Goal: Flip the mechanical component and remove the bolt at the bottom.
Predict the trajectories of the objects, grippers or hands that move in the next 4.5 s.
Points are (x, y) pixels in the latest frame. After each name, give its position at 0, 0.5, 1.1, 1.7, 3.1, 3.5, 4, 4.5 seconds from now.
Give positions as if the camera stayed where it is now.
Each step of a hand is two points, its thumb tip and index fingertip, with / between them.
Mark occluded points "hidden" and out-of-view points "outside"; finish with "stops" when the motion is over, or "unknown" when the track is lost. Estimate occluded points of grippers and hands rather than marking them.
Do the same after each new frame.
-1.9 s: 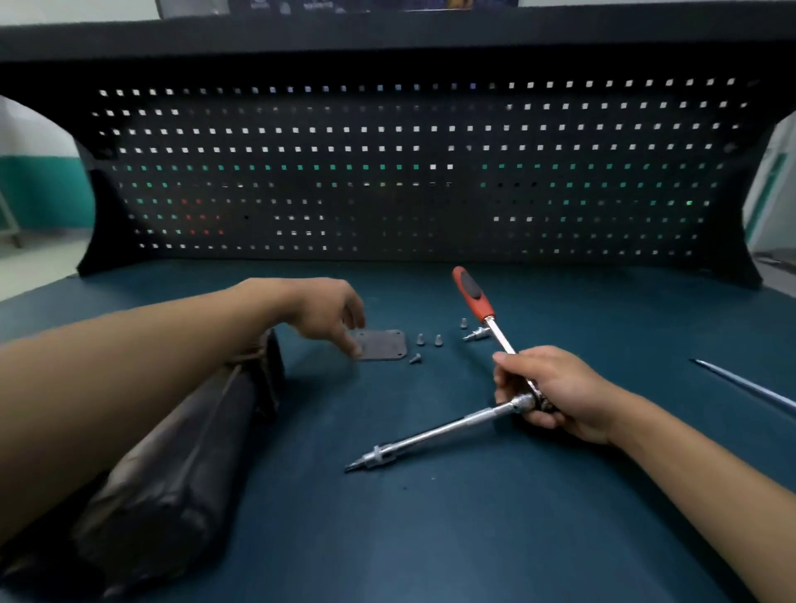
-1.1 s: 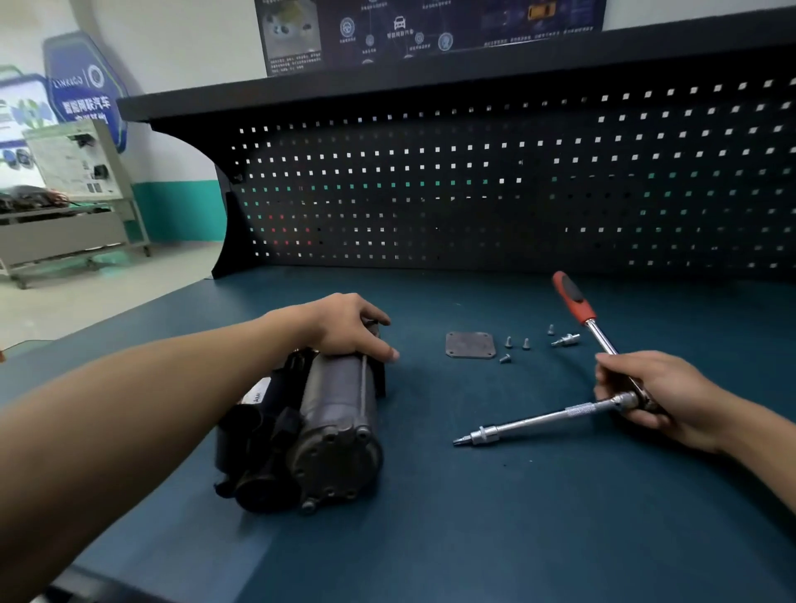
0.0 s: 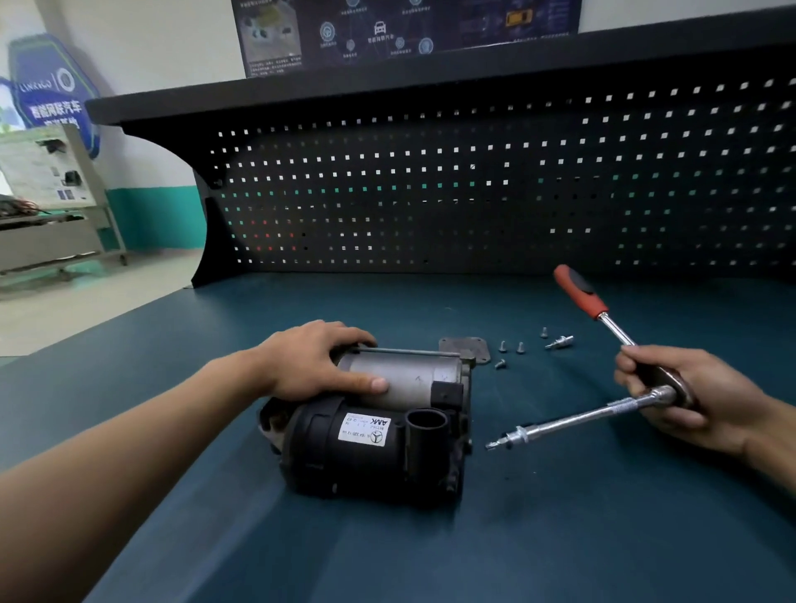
black and silver air compressor unit: (371, 413) (379, 388) (376, 375) (377, 376) (376, 379) (376, 379) (377, 379) (356, 369)
red-handled ratchet wrench with extension bar: (626, 341) (626, 342) (566, 353) (561, 354) (567, 362) (564, 360) (576, 378) (559, 361)
left hand: (385, 377)/(381, 343) (388, 343)/(367, 338) (374, 318)/(367, 331) (372, 320)/(368, 332) (372, 319)/(367, 330) (373, 319)/(367, 330) (373, 321)/(367, 330) (492, 453)/(490, 344)
right hand: (621, 353)/(627, 373) (607, 356)/(611, 379) (539, 371)/(542, 395) (531, 376)/(534, 399) (538, 377)/(539, 403) (527, 370)/(548, 417) (530, 371)/(543, 437) (518, 350)/(519, 386)

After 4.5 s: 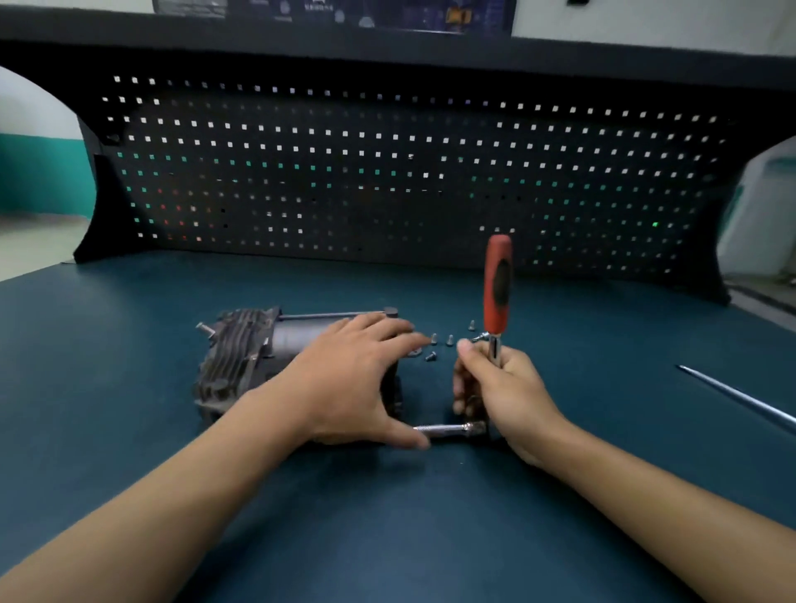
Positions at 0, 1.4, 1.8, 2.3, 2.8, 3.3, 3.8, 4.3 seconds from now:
black and silver air compressor unit: (289, 358) (305, 357) stops
red-handled ratchet wrench with extension bar: (495, 351) (500, 340) (535, 396) (509, 340) (478, 346) (501, 352) (524, 430) (493, 343)
left hand: (431, 443)/(431, 333) (426, 441)/(417, 396) (433, 440)/(414, 409) (441, 409)/(411, 410) (443, 413)/(416, 413) (437, 414)/(414, 412) (446, 421)/(416, 410) (433, 411)/(415, 404)
right hand: (457, 339)/(458, 375) (463, 296)/(497, 333) (484, 372)/(533, 412) (463, 311)/(505, 344) (449, 331)/(459, 339) (468, 320)/(495, 369) (476, 401)/(516, 442) (460, 338)/(485, 375)

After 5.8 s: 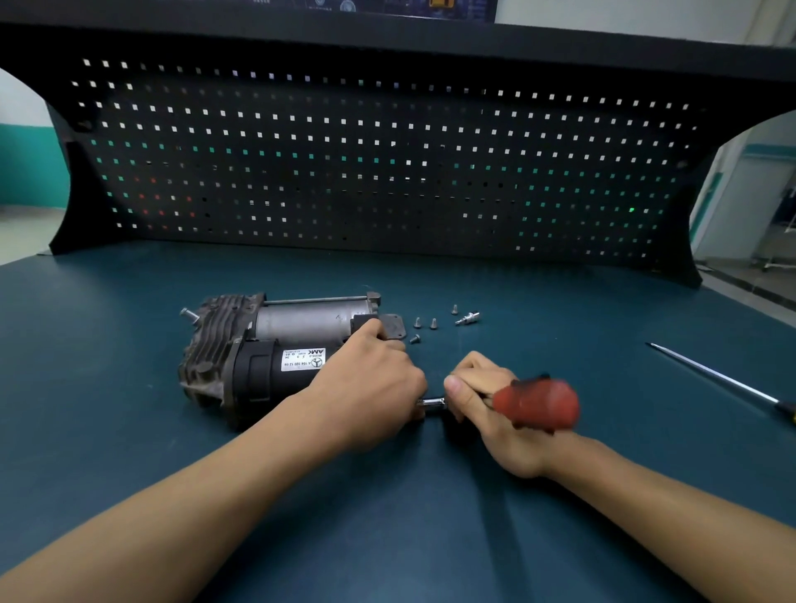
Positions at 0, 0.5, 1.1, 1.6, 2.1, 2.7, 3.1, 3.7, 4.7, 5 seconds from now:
red-handled ratchet wrench with extension bar: (489, 402) (447, 337) (456, 334) (460, 332) (474, 346) (489, 364) (471, 333) (461, 340) (483, 377) (482, 385)
left hand: (420, 391)/(398, 397) (422, 392)/(402, 393) (429, 399)/(400, 393) (429, 399)/(400, 392) (430, 402)/(398, 392) (428, 397)/(398, 389) (425, 396)/(398, 388) (431, 408)/(409, 389) (430, 395)/(398, 399) (430, 396)/(397, 392)
right hand: (450, 375)/(468, 417) (436, 340)/(441, 359) (428, 325)/(460, 361) (442, 389)/(458, 384) (466, 413)/(448, 372) (463, 394)/(455, 393) (452, 368)/(447, 372) (453, 382)/(453, 381) (460, 420)/(442, 391) (462, 421)/(442, 386)

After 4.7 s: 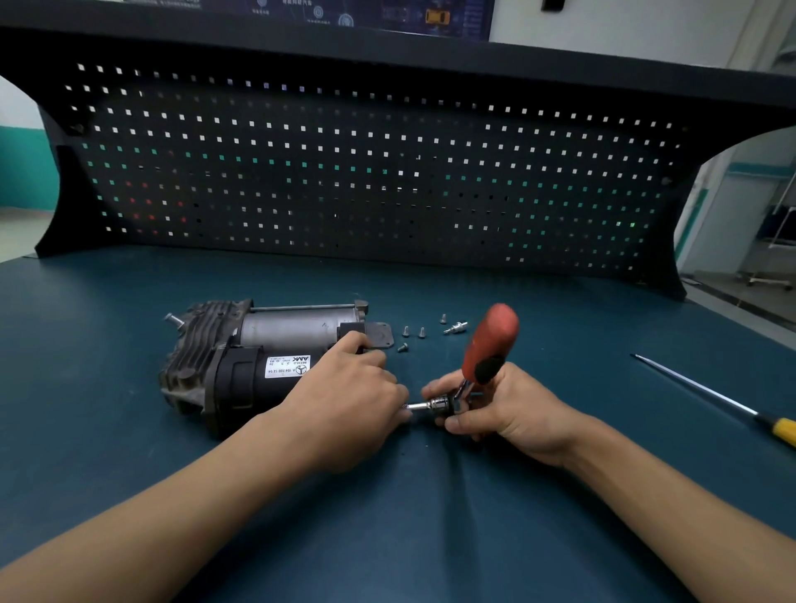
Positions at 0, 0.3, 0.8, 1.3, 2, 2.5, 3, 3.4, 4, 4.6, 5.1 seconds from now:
red-handled ratchet wrench with extension bar: (468, 385) (467, 394) (453, 334) (442, 358) (457, 341) (464, 357) (468, 369) (471, 382) (458, 339) (442, 353) (463, 351)
left hand: (415, 403)/(383, 407) (415, 404)/(382, 400) (417, 404)/(388, 398) (418, 408)/(392, 397) (418, 413)/(385, 405) (420, 407)/(385, 406) (419, 410)/(385, 406) (419, 411)/(383, 407) (417, 408)/(379, 402) (417, 406)/(385, 402) (418, 420)/(384, 404)
right hand: (445, 428)/(427, 399) (446, 430)/(427, 395) (436, 398)/(427, 379) (439, 385)/(438, 411) (446, 417)/(432, 383) (443, 422)/(433, 389) (445, 425)/(432, 398) (444, 426)/(428, 398) (438, 409)/(434, 394) (436, 386)/(434, 400) (443, 426)/(432, 397)

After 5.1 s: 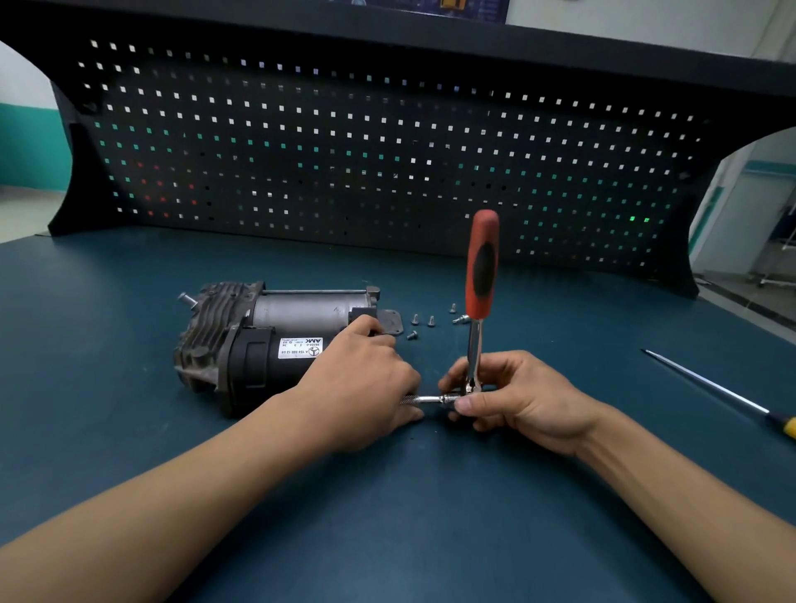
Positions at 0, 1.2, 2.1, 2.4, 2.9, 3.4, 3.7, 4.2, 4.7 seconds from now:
red-handled ratchet wrench with extension bar: (475, 339) (466, 324) (456, 330) (473, 334) (487, 391) (488, 374) (476, 331) (453, 343) (465, 322)
right hand: (453, 412)/(443, 384) (454, 360)/(438, 372) (452, 391)/(440, 372) (449, 407)/(444, 372) (450, 421)/(454, 409) (442, 409)/(444, 385) (437, 376)/(441, 382) (450, 359)/(448, 387) (458, 396)/(445, 372)

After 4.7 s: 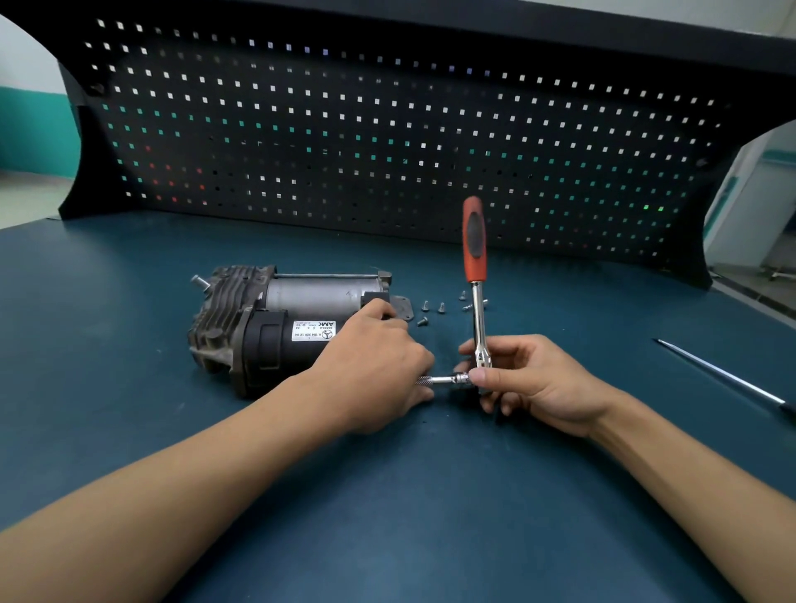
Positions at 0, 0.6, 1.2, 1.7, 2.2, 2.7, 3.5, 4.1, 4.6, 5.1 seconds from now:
red-handled ratchet wrench with extension bar: (479, 307) (498, 350) (503, 381) (492, 318) (481, 310) (470, 325) (482, 312) (479, 316) (492, 316) (503, 382)
right hand: (472, 381)/(457, 357) (469, 406)/(453, 375) (466, 408)/(449, 374) (464, 357)/(449, 364) (463, 335)/(450, 363) (466, 363)/(456, 371) (481, 378)/(464, 358) (473, 379)/(468, 361) (480, 388)/(469, 357) (473, 401)/(470, 372)

